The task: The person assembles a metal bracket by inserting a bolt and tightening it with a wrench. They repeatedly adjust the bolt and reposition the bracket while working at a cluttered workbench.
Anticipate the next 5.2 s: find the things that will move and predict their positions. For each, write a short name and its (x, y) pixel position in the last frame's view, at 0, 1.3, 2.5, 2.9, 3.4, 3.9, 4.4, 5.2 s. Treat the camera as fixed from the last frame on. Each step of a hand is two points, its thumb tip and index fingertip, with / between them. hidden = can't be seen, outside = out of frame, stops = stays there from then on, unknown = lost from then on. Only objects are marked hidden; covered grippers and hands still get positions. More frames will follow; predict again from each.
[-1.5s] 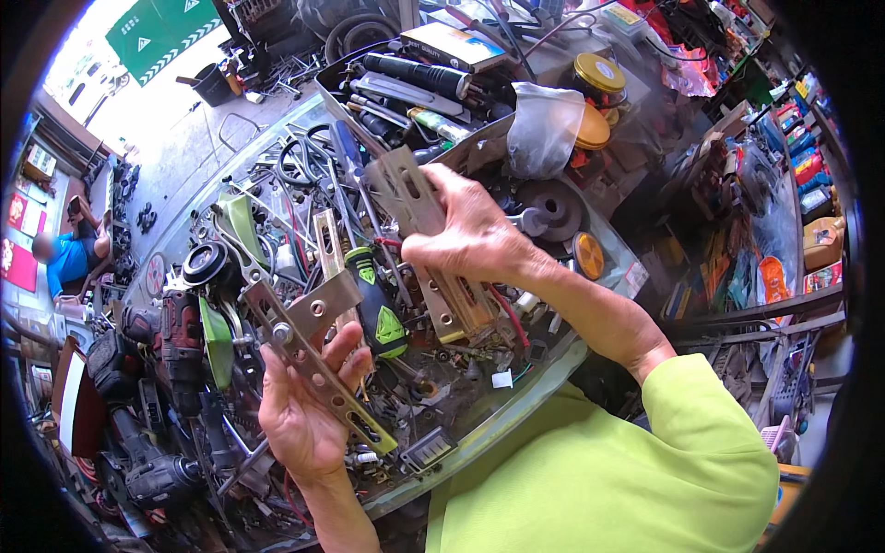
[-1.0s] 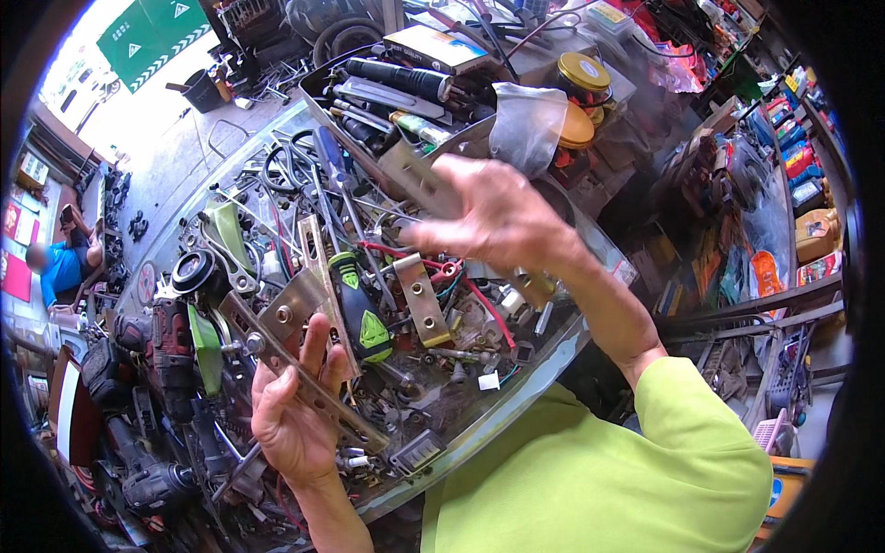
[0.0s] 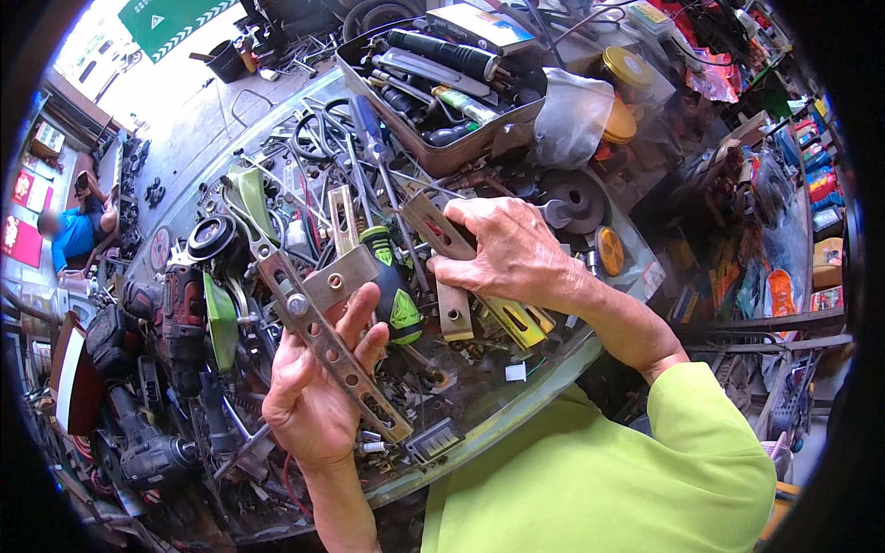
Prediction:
slotted metal rail with bolted-on angle bracket: (326, 340) (322, 356) (337, 341) (351, 348) (342, 345) (336, 345) (350, 350) (360, 343)
pair of slotted metal rails: (477, 270) (545, 193) (543, 204) stops
small two-hole metal angle bracket: (454, 301) (519, 227) hidden hidden (529, 234) (529, 234) (529, 234) (520, 225)
short silver hex bolt: hidden hidden hidden hidden (492, 173) (496, 189) (498, 200) (564, 176)
left hand: (300, 355)/(313, 283) (326, 357)/(330, 309) (317, 384)/(330, 287) (350, 392)/(348, 284) (345, 394)/(336, 286) (362, 372)/(333, 285) (352, 358)/(339, 283) (387, 373)/(359, 289)
right hand: (436, 261)/(456, 227) (511, 175)/(511, 165) (489, 238)/(493, 238) (493, 237)/(486, 224) (513, 156)/(489, 152) (531, 129)/(518, 147) (502, 209)/(511, 179) (523, 169)/(511, 155)

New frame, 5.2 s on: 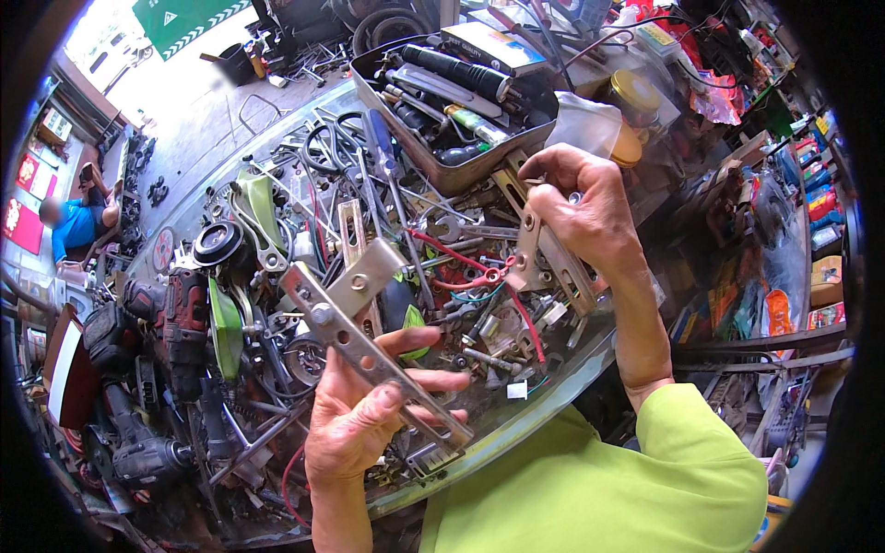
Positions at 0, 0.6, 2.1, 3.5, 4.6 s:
slotted metal rail with bolted-on angle bracket: (368, 357) (364, 350) (370, 357) (374, 354) (388, 361)
small two-hole metal angle bracket: (528, 246) (445, 313) (460, 319) (437, 309) (465, 349)
short silver hex bolt: (573, 199) (517, 276) hidden hidden hidden
left hand: (394, 388)/(368, 303) (377, 368)/(355, 301) (399, 389)/(361, 294) (391, 379)/(376, 314) (408, 394)/(393, 320)
right hand: (533, 192)/(522, 177) (461, 276)/(443, 250) (498, 292)/(499, 265) (450, 279)/(468, 314) (457, 310)/(497, 332)

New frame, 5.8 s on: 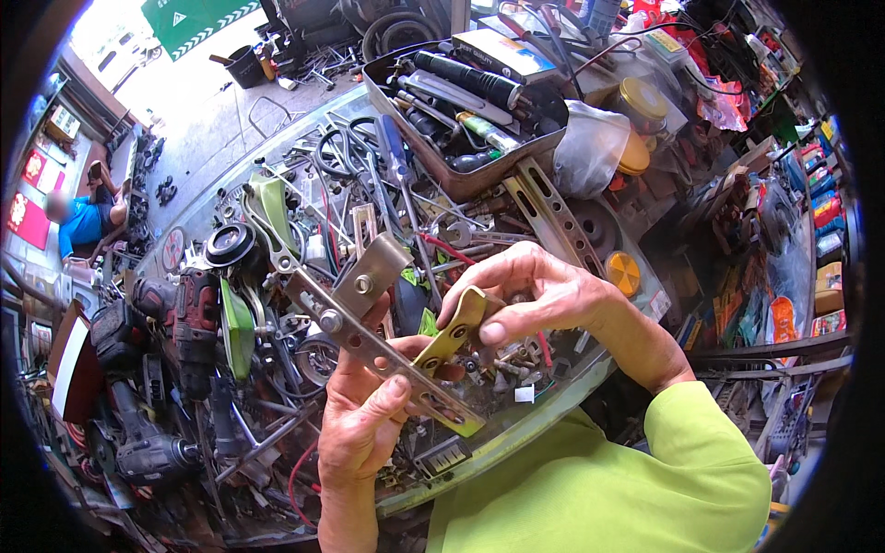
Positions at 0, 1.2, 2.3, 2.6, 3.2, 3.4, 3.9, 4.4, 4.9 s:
slotted metal rail with bolted-on angle bracket: (379, 357) (474, 438) (401, 365) (417, 365) (395, 355) (394, 354) (396, 350) (404, 354) (391, 350)
small two-hole metal angle bracket: (451, 333) (483, 319) (468, 340) (467, 349) (455, 336) (452, 334) (447, 329) stops
short silver hex bolt: hidden (534, 282) (516, 309) (513, 317) (510, 307) (507, 305) (505, 303) stops
left hand: (405, 380)/(372, 297) (508, 433)/(504, 382) (428, 396)/(402, 306) (443, 410)/(425, 320) (430, 391)/(400, 308) (430, 391)/(400, 310) (432, 385)/(398, 310) (443, 394)/(416, 316) (428, 385)/(405, 320)
right hand: (485, 334)/(445, 320) (507, 305)/(468, 293) (488, 342)/(452, 326) (491, 346)/(451, 336) (470, 335)/(442, 317) (466, 334)/(436, 307) (459, 327)/(430, 296) (462, 326)/(432, 294) (458, 327)/(424, 283)

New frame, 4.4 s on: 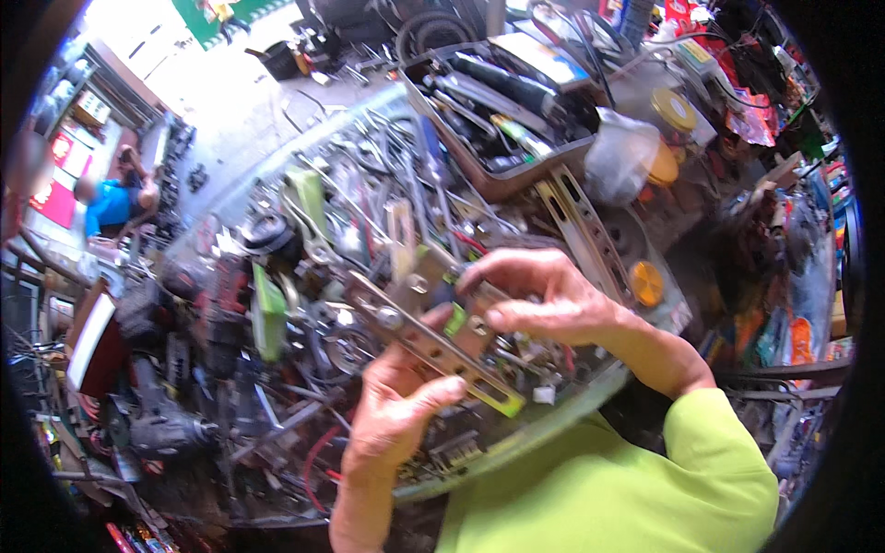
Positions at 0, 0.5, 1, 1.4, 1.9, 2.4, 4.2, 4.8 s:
small two-hole metal angle bracket: (477, 325) (474, 321) (472, 315) (477, 313) (475, 310) stops
short silver hex bolt: (534, 300) (535, 298) (536, 296) (540, 286) (527, 257) (516, 254) hidden hidden
left hand: (467, 386)/(446, 310) (452, 377)/(434, 313) (451, 374)/(426, 314) (452, 367)/(432, 313) (461, 370)/(433, 320) (454, 368)/(433, 321) (466, 377)/(444, 332) (466, 377)/(444, 332)
right hand: (491, 322)/(463, 289) (487, 322)/(457, 278) (496, 315)/(467, 274) (488, 296)/(475, 269) (531, 265)/(499, 248) (517, 241)/(507, 238) (485, 303)/(475, 305) (484, 303)/(465, 298)

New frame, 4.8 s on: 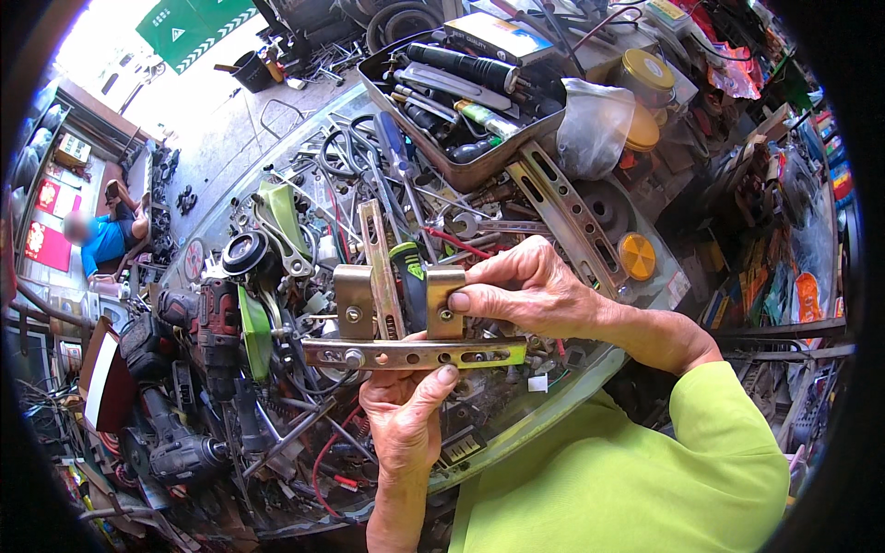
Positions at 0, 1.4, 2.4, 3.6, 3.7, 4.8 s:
slotted metal rail with bolted-on angle bracket: (412, 355) (389, 366) (407, 360) (392, 355) stops
left hand: (452, 376)/(426, 332) (447, 372)/(410, 330) (447, 377)/(418, 333) (421, 372)/(402, 339) (419, 371)/(402, 340) (413, 372)/(392, 345)
right hand: (458, 301)/(441, 297) (480, 355)/(452, 330) (458, 307)/(447, 300) (457, 298)/(445, 292) (458, 300)/(445, 286) (454, 314)/(449, 313)

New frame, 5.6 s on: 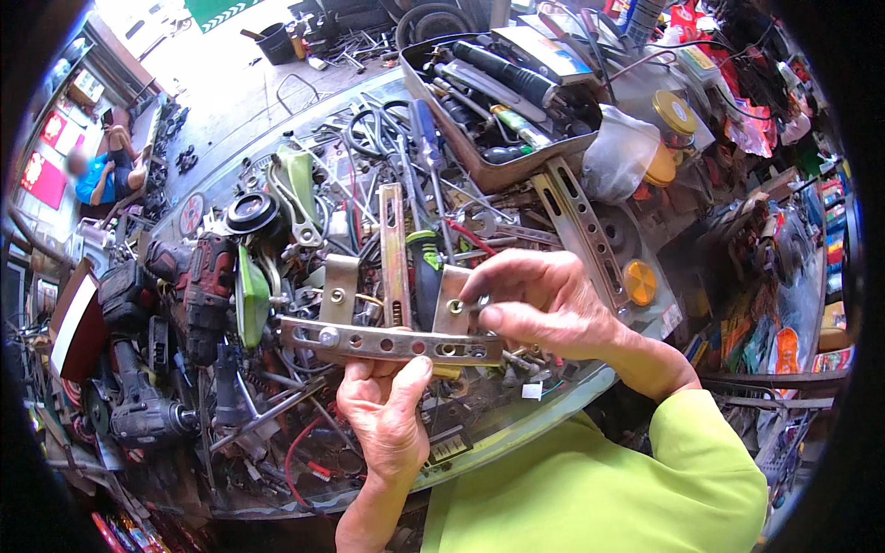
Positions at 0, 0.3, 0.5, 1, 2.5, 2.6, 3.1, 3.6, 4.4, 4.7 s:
small two-hole metal angle bracket: (454, 304) (455, 303) (454, 300) (452, 301) (472, 308) (473, 303) hidden hidden (466, 288) (475, 288)
short silver hex bolt: (477, 304) (465, 344) (461, 352) (456, 351) hidden hidden hidden hidden (457, 337) (464, 336)
left hand: (418, 363)/(398, 338) (427, 365)/(403, 341) (425, 366)/(402, 341) (431, 365)/(408, 342) (437, 367)/(418, 340) (432, 365)/(417, 338) (429, 338)/(419, 318) (428, 328)/(414, 310) (431, 354)/(393, 320) (441, 356)/(404, 321)
right hand: (483, 323)/(462, 292) (481, 362)/(465, 325) (476, 368)/(460, 339) (476, 363)/(459, 337) (463, 368)/(484, 341) (459, 372)/(479, 347) (466, 362)/(482, 342) (452, 346)/(477, 320) (468, 357)/(474, 323) (468, 356)/(483, 328)

